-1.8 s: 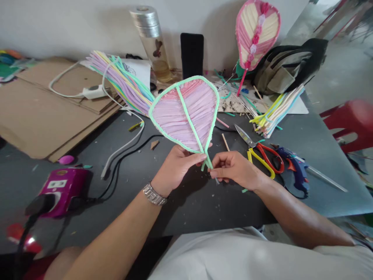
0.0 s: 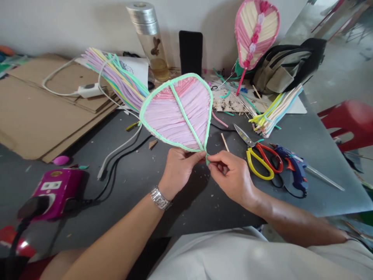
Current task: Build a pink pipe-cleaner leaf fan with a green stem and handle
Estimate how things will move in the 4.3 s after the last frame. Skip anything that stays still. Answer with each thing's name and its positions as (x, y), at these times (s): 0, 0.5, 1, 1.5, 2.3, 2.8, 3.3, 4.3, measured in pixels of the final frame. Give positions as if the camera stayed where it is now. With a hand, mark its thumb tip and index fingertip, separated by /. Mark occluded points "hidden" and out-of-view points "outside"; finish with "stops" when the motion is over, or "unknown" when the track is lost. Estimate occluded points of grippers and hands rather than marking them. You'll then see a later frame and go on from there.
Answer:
pink pipe-cleaner leaf fan with green rim: (180, 114) (178, 118) (194, 119) (197, 119) (165, 176) (162, 174) (161, 179) (159, 180)
blue hot glue gun: (293, 167) (293, 167) (293, 167) (293, 167) (293, 167) (293, 167) (293, 163) (251, 183)
left hand: (208, 153)/(205, 158) (208, 153)/(198, 165) (223, 164)/(211, 167) (216, 159)/(211, 168) (185, 206)/(187, 202) (198, 188)/(199, 185) (193, 181)/(192, 184) (193, 179)/(189, 183)
right hand: (212, 166)/(208, 165) (211, 166)/(204, 169) (213, 156)/(216, 160) (214, 155)/(220, 162) (207, 194)/(208, 195) (234, 187)/(236, 180) (288, 169)/(302, 183) (244, 208)/(237, 197)

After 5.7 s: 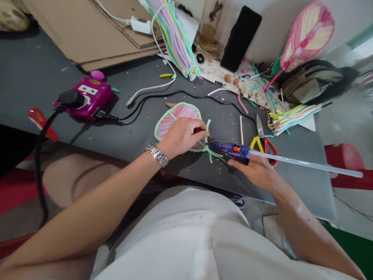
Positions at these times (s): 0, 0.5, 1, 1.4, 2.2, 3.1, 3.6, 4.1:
pink pipe-cleaner leaf fan with green rim: (179, 124) (179, 124) (180, 123) (181, 122) (183, 123) (187, 123) (189, 125) (182, 123)
blue hot glue gun: (234, 151) (237, 150) (237, 145) (239, 143) (239, 141) (259, 137) (318, 163) hidden
left hand: (209, 134)/(204, 138) (209, 134)/(204, 138) (208, 134)/(203, 139) (208, 135)/(203, 140) (209, 135)/(203, 140) (208, 139)/(203, 143) (211, 145)/(209, 144) (204, 144)/(210, 143)
right hand: (229, 160)/(230, 160) (230, 160)/(231, 161) (231, 156)/(232, 159) (233, 156)/(240, 163) (231, 153)/(240, 161) (254, 146)/(250, 153) (313, 159)/(307, 166) (282, 154)/(278, 146)

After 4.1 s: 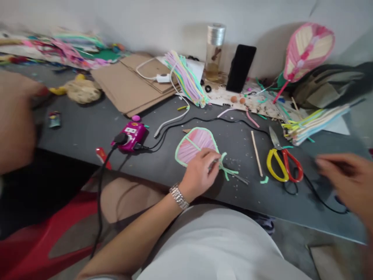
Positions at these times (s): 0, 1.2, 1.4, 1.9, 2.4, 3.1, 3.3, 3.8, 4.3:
small brown cardboard scrap: (186, 131) (186, 131) (186, 131) (184, 131) (199, 127) hidden hidden hidden hidden
left hand: (218, 164)/(223, 163) (219, 173)/(222, 169) (225, 173)/(224, 172) (225, 173)/(224, 176) (224, 174)/(224, 175) (224, 174)/(226, 172) (224, 174)/(226, 172) (225, 175)/(224, 176) (226, 176)/(224, 176)
right hand: (301, 169)/(296, 161) (231, 166)/(228, 172) (229, 170)/(230, 173) (190, 130)/(190, 132) (200, 126)/(201, 128) (223, 162)/(223, 163) (223, 163)/(223, 163) (226, 163)/(225, 167) (224, 161)/(225, 164)

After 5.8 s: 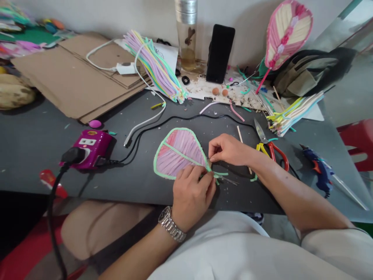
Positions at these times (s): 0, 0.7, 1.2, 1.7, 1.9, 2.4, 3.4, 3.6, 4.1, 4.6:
pink pipe-cleaner leaf fan with green rim: (180, 154) (181, 154) (181, 153) (183, 154) (185, 155) (179, 152) (185, 142) (177, 141) (177, 141) (180, 141)
left hand: (213, 178)/(213, 178) (213, 179)/(213, 178) (211, 179)/(213, 178) (207, 177)/(213, 176) (194, 180)/(201, 179) (204, 196)/(205, 193) (214, 190)/(210, 194) (205, 187)/(202, 189) (202, 187)/(200, 191) (212, 190)/(205, 193)
right hand: (212, 161)/(212, 161) (216, 163)/(216, 164) (214, 166)/(210, 169) (230, 143)/(229, 144) (224, 166)/(225, 167) (219, 176)/(223, 176) (210, 197)/(213, 196) (216, 192)/(216, 184) (208, 191)/(206, 187) (208, 194)/(210, 192)

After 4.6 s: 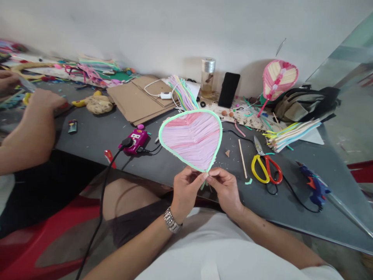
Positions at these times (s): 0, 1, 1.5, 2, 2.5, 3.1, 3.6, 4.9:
pink pipe-cleaner leaf fan with green rim: (193, 138) (196, 141) (195, 143) (202, 135) (203, 135) (206, 133) (195, 137) (198, 142)
left hand: (209, 173)/(204, 177) (205, 173)/(203, 173) (207, 175)/(204, 180) (207, 177)/(204, 175) (205, 176)/(204, 175) (196, 170)/(196, 181) (207, 177)/(205, 175) (212, 182)/(210, 187)

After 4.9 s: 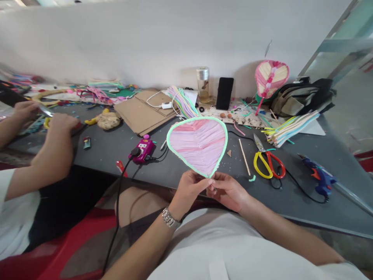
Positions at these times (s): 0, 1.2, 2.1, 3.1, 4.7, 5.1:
pink pipe-cleaner leaf fan with green rim: (199, 145) (188, 140) (182, 141) (189, 136) (173, 145) (153, 153)
left hand: (215, 180)/(214, 185) (209, 174)/(206, 179) (211, 179)/(209, 182) (209, 173)/(205, 178) (197, 181)/(196, 185) (186, 189)/(184, 188)
right hand: (210, 181)/(213, 184) (207, 181)/(208, 182) (211, 183)/(212, 186) (204, 180)/(209, 186) (197, 186)/(202, 191) (189, 191)/(190, 198)

